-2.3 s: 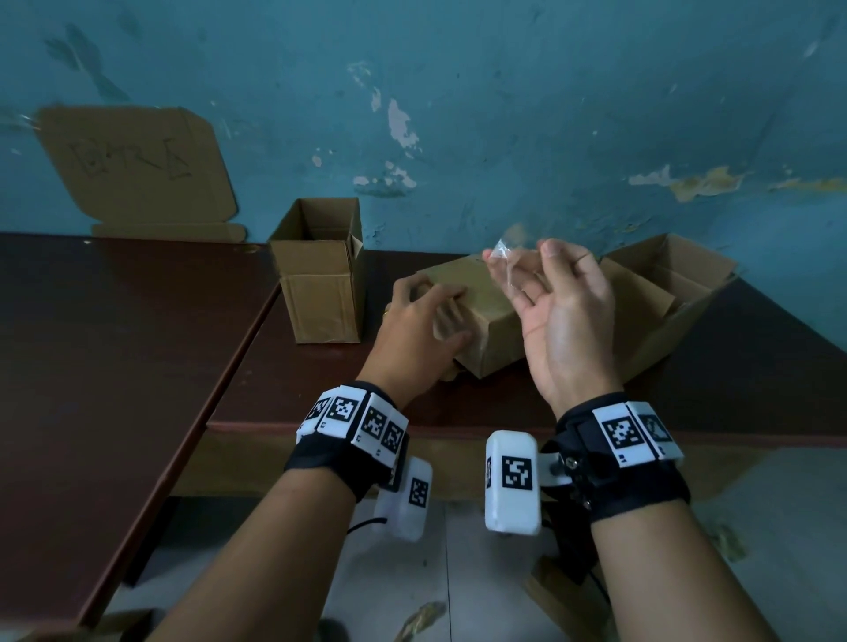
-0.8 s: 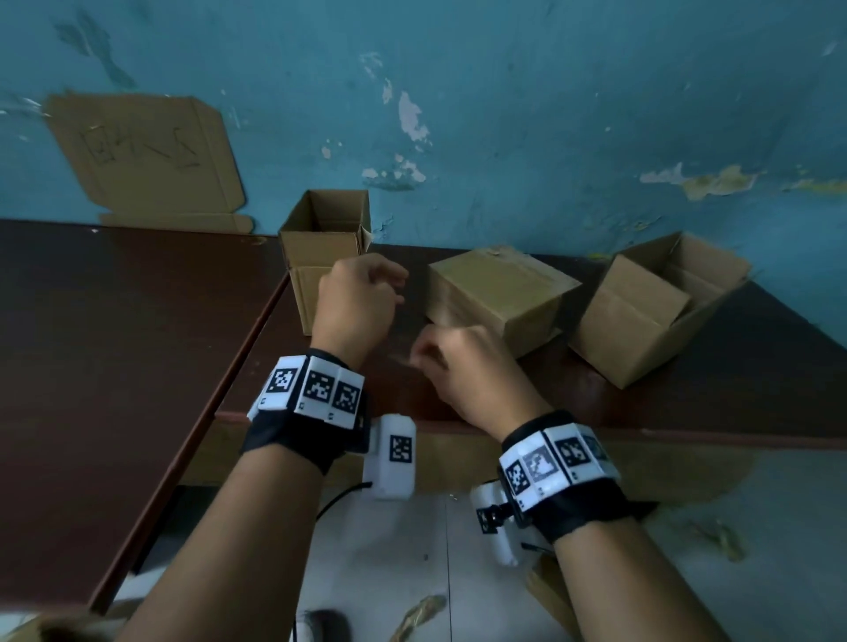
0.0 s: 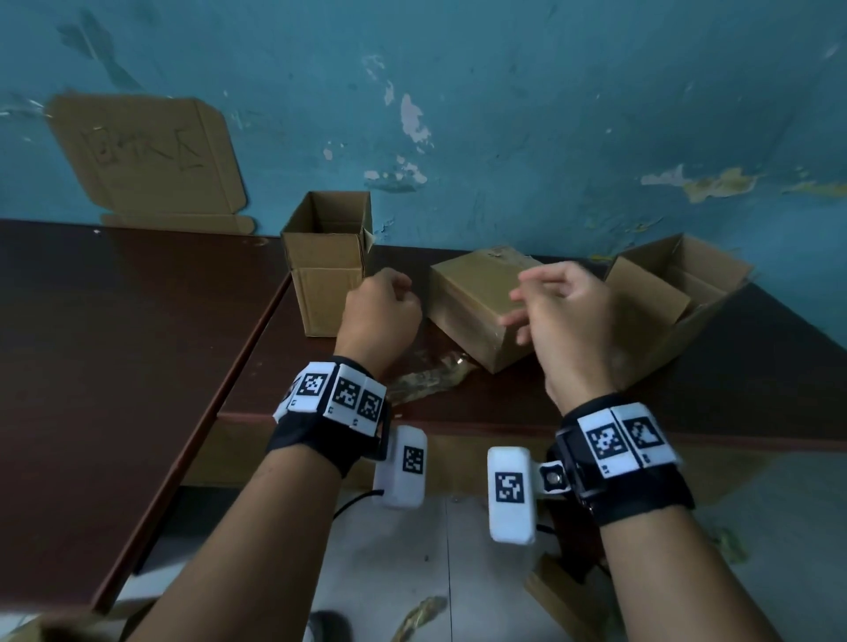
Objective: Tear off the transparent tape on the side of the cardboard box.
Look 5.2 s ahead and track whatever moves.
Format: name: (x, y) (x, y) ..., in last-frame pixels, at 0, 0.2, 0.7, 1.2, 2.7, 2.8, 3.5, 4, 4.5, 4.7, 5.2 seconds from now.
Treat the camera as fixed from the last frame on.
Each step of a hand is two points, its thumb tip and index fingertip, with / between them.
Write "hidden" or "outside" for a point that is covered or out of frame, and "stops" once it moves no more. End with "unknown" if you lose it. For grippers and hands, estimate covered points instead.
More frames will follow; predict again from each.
taped cardboard box: (487, 304) (487, 304) (506, 271) (492, 260) (493, 250) (491, 250) (490, 241) (496, 240) (493, 241) (496, 237) (487, 233)
left hand: (407, 291)/(411, 277) (425, 303)/(408, 268) (428, 268)/(436, 250) (466, 282)/(449, 257) (461, 301)/(464, 304) (458, 300)/(460, 305) (471, 297)/(445, 290) (451, 299)/(447, 290) (466, 302)/(454, 294) (466, 304)/(455, 294) (470, 294)/(445, 291)
right hand: (528, 285)/(524, 277) (510, 299)/(537, 275) (491, 282)/(543, 277) (489, 288)/(505, 271) (502, 298)/(502, 297) (501, 296)/(501, 299) (486, 293)/(515, 282) (494, 297)/(525, 274) (490, 285)/(535, 265) (490, 294)/(537, 266) (487, 293)/(510, 301)

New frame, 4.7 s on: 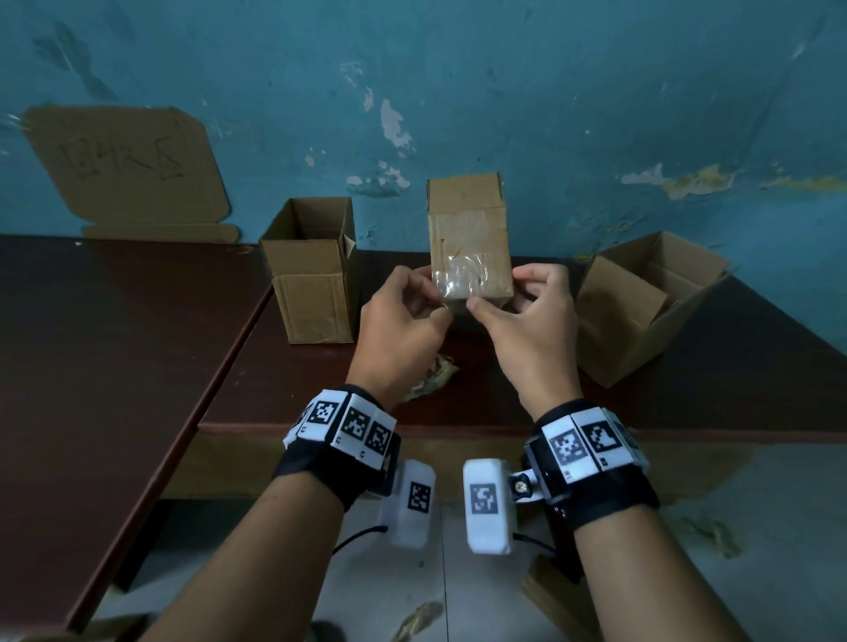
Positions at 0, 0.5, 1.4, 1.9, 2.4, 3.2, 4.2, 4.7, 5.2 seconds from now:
taped cardboard box: (470, 240) (461, 235) (450, 237) (443, 240) (453, 241) (519, 258) (512, 265) (536, 264) (530, 266)
left hand: (446, 307)/(435, 297) (449, 296)/(424, 295) (449, 299)/(428, 307) (436, 298)/(420, 301) (439, 285)/(420, 295) (437, 292)/(435, 302) (417, 282)/(405, 286) (451, 291)/(428, 285) (464, 316)/(466, 317)
right hand: (470, 296)/(516, 267) (467, 296)/(490, 302) (465, 312)/(477, 318) (460, 314)/(473, 319) (466, 305)/(480, 311) (478, 253)/(530, 298) (500, 251)/(489, 281) (541, 244)/(525, 268) (533, 242)/(519, 269)

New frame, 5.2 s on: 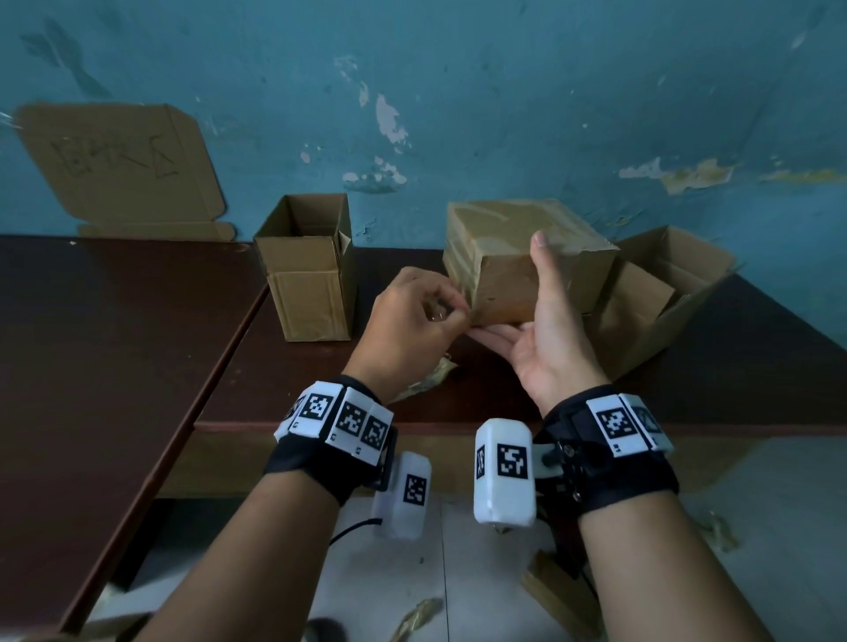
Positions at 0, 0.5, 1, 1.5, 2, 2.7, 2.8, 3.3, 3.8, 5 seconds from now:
taped cardboard box: (527, 261) (523, 268) (518, 265) (484, 260) (485, 266) (497, 260) (495, 261) (499, 260) (509, 266) (500, 277)
left hand: (461, 311)/(463, 312) (459, 322)/(453, 324) (460, 314)/(442, 318) (435, 288)/(424, 299) (452, 279)/(435, 289) (449, 293)/(426, 269) (451, 287)/(440, 279) (447, 295)/(445, 297) (451, 302)/(457, 304) (442, 294)/(439, 285)
right hand: (529, 237)/(517, 264) (522, 239)/(508, 267) (489, 267)/(505, 276) (480, 250)/(540, 277) (468, 264)/(512, 295) (461, 276)/(538, 280) (461, 278)/(544, 277) (472, 252)/(548, 280) (490, 242)/(555, 291) (505, 248)/(514, 310)

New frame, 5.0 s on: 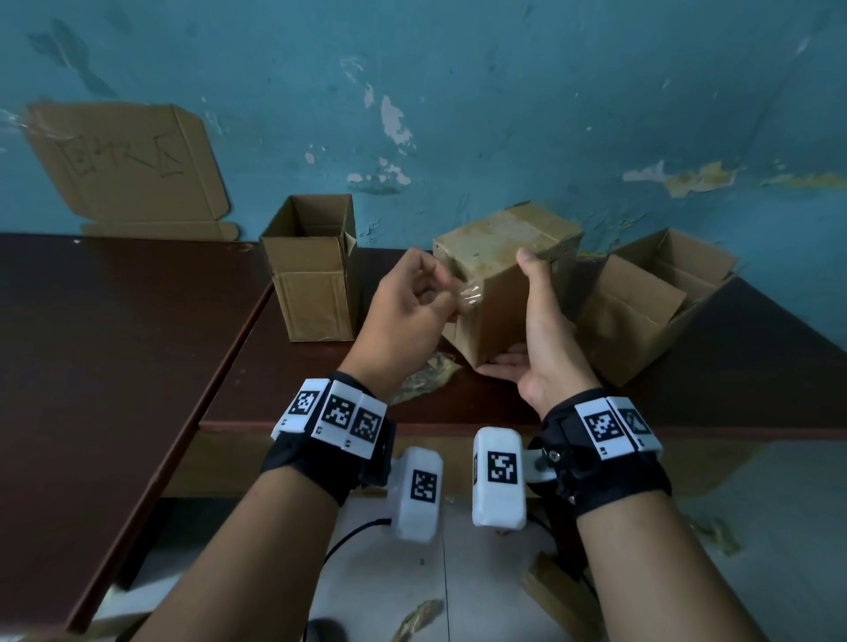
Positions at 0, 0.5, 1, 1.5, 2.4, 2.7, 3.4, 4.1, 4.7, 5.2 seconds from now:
taped cardboard box: (506, 279) (495, 281) (497, 283) (488, 286) (505, 279) (499, 280) (494, 281) (495, 279) stops
small piece of clear tape: (470, 294) (465, 287) (466, 281) (457, 291) (432, 270) (416, 263) (409, 257) (413, 261) (436, 318) (433, 365)
left hand: (448, 296)/(445, 287) (473, 295)/(466, 284) (459, 296)/(464, 285) (440, 296)/(456, 290) (410, 285)/(416, 285) (436, 267)/(392, 256) (392, 232)/(393, 250) (380, 251)/(387, 257) (404, 297)/(401, 274) (413, 339)/(412, 348)
right hand: (512, 251)/(519, 312) (515, 248)/(494, 309) (519, 247)/(501, 311) (522, 249)/(492, 313) (548, 243)/(513, 307) (538, 247)/(511, 309) (532, 250)/(509, 312) (532, 246)/(509, 309) (537, 242)/(524, 302) (532, 242)/(524, 298)

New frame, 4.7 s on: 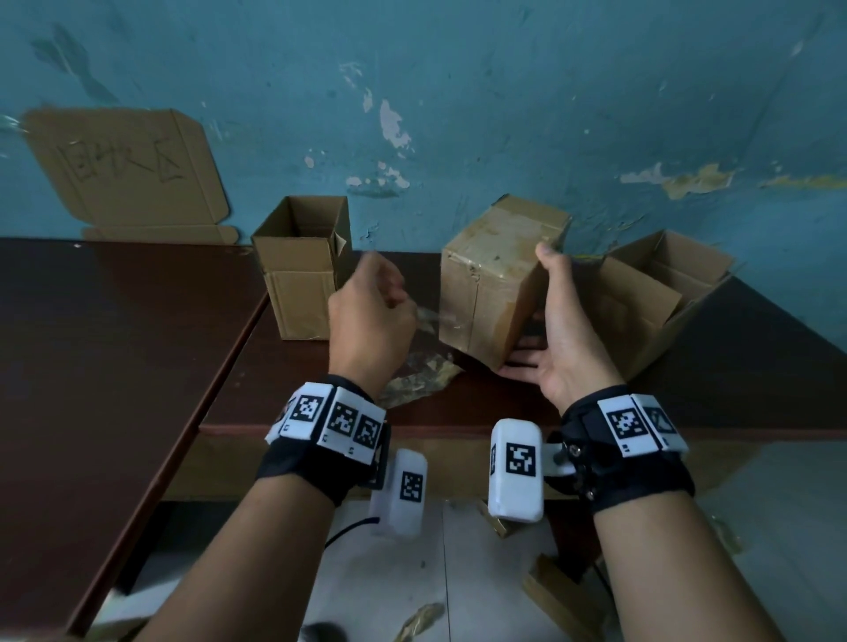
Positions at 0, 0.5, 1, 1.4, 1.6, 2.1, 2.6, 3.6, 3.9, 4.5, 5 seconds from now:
taped cardboard box: (500, 278) (497, 276) (481, 271) (476, 245) (468, 248) (465, 255) (467, 259) (468, 256) (466, 258) (437, 253) (432, 255)
small piece of clear tape: (434, 320) (431, 368) stops
left hand: (402, 299)/(399, 277) (412, 342)/(411, 350) (389, 299)/(409, 300) (432, 260)/(440, 267) (438, 268)/(432, 276) (452, 291)/(445, 253) (455, 292)/(448, 260) (453, 274)/(451, 261) (460, 301)/(451, 265) (448, 285)/(421, 267) (440, 293)/(417, 266)
right hand: (534, 244)/(522, 303) (530, 244)/(522, 300) (512, 250)/(513, 284) (509, 247)/(507, 249) (503, 258)/(496, 240) (474, 274)/(489, 230) (468, 280)/(493, 235) (467, 278)/(493, 236) (465, 292)/(495, 237) (474, 292)/(481, 229) (466, 292)/(474, 227)

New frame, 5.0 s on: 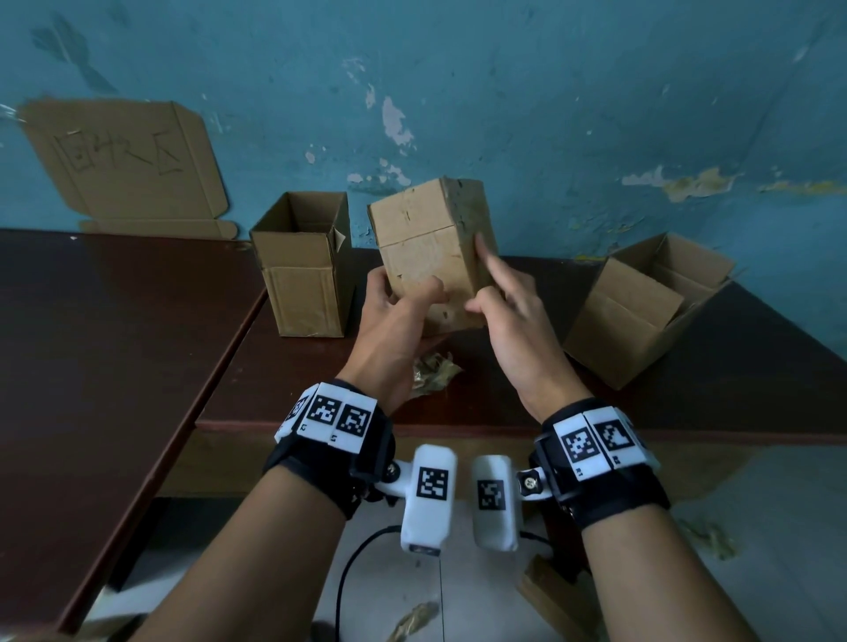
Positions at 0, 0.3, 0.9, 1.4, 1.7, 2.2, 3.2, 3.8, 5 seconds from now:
taped cardboard box: (434, 253) (437, 249) (442, 246) (454, 244) (468, 248) (467, 258) (458, 254) (474, 253) (502, 250)
left hand: (441, 291)/(418, 263) (452, 276)/(424, 266) (451, 279)/(431, 265) (440, 290)/(444, 265) (455, 285)/(443, 262) (462, 279)/(443, 273) (460, 294)/(441, 273) (468, 290)/(447, 262) (460, 284)/(456, 295)
right hand: (467, 290)/(477, 225) (473, 283)/(480, 220) (479, 281)/(487, 215) (482, 272)/(496, 218) (486, 271)/(504, 241) (493, 278)/(503, 242) (484, 288)/(494, 241) (481, 257)/(520, 243) (473, 278)/(570, 245)

